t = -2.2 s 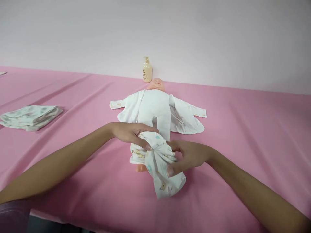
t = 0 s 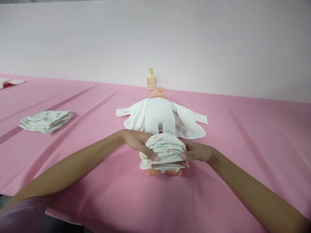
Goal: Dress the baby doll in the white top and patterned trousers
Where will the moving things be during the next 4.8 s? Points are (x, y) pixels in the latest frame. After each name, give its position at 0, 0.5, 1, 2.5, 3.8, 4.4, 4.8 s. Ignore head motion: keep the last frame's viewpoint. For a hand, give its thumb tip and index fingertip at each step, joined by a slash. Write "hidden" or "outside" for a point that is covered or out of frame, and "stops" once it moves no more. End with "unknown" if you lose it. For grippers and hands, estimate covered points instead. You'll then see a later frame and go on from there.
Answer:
patterned baby trousers: (164, 153) (164, 153) (172, 166) (176, 166) (169, 153) (167, 151) (165, 153)
left hand: (152, 166)/(159, 159) (164, 155)/(168, 151) (169, 166)/(168, 155) (174, 171)/(166, 162) (161, 155)/(156, 144) (150, 144)/(149, 151) (151, 138)/(147, 147)
right hand: (181, 161)/(167, 158) (170, 152)/(169, 145) (180, 175)/(184, 173) (186, 170)/(189, 174) (184, 139)/(179, 143) (176, 128)/(174, 129) (175, 137)/(179, 141)

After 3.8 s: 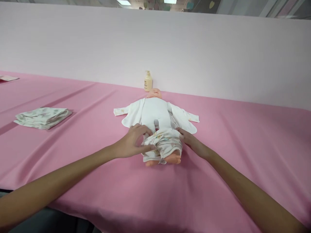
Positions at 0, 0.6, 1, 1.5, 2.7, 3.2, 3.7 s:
patterned baby trousers: (163, 145) (162, 144) (160, 146) (157, 138) (155, 135) stops
left hand: (156, 146)/(152, 138) (146, 137)/(145, 145) (147, 132)/(143, 141) (145, 119)/(144, 125) (150, 108)/(145, 113) (146, 109)/(149, 115) (144, 110)/(141, 115)
right hand: (176, 133)/(172, 137) (170, 124)/(168, 126) (169, 132)/(172, 136) (167, 116)/(169, 122) (163, 106)/(166, 112) (167, 110)/(164, 113) (167, 109)/(169, 116)

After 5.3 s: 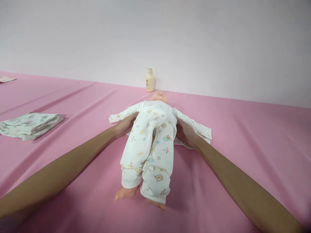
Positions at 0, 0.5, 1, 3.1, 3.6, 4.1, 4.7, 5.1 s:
patterned baby trousers: hidden (153, 149) (153, 149) (158, 144) (162, 143) (160, 150) (162, 145) (161, 145)

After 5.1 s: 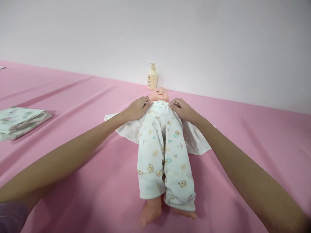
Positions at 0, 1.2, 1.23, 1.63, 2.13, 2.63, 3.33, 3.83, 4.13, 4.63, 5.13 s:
patterned baby trousers: (164, 151) (163, 144) (163, 145) (160, 145) (162, 143) (161, 144) (166, 142) (158, 140) stops
baby doll: (162, 131) (162, 128) (162, 129) (160, 128) (161, 127) (161, 127) (163, 124) (159, 125) stops
left hand: (153, 102)/(148, 107) (147, 124)/(148, 114) (147, 124)/(148, 114) (148, 124)/(147, 116) (148, 125)/(148, 120) (150, 122)/(149, 116) (149, 120)/(150, 113) (150, 118)/(148, 110) (151, 117)/(149, 109) (149, 119)/(147, 111) (146, 120)/(146, 112)
right hand: (168, 104)/(172, 108) (173, 124)/(170, 117) (173, 124)/(169, 117) (171, 124)/(169, 117) (171, 126)/(168, 116) (170, 122)/(170, 116) (172, 122)/(173, 112) (170, 124)/(169, 116) (171, 122)/(174, 115) (174, 120)/(174, 112) (178, 116)/(176, 117)

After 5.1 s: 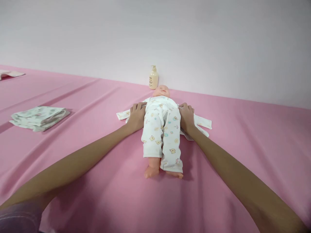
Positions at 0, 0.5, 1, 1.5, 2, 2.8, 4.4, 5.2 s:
patterned baby trousers: (162, 132) (165, 126) (163, 127) (163, 132) (162, 131) (162, 131) (163, 126) (161, 128)
left hand: (149, 115)/(149, 108) (150, 106)/(147, 100) (151, 105)/(149, 100) (153, 110)/(150, 104) (152, 108)/(150, 102) (152, 106)/(148, 101) unknown

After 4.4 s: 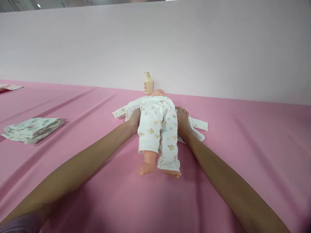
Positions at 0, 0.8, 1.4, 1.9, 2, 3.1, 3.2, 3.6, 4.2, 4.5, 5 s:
patterned baby trousers: (158, 131) (156, 133) (156, 134) (155, 137) (155, 137) (150, 128) (149, 128) (145, 139) (149, 141) (152, 138) (150, 140)
right hand: (169, 115)/(169, 112) (173, 114)/(170, 111) (165, 104)/(166, 106) (157, 98)/(161, 100) (156, 99)/(160, 100) (152, 159)/(151, 162) (151, 158)/(151, 162) (151, 177)/(150, 184) (168, 183)/(175, 175) (169, 181)/(178, 173) (176, 177)/(176, 176)

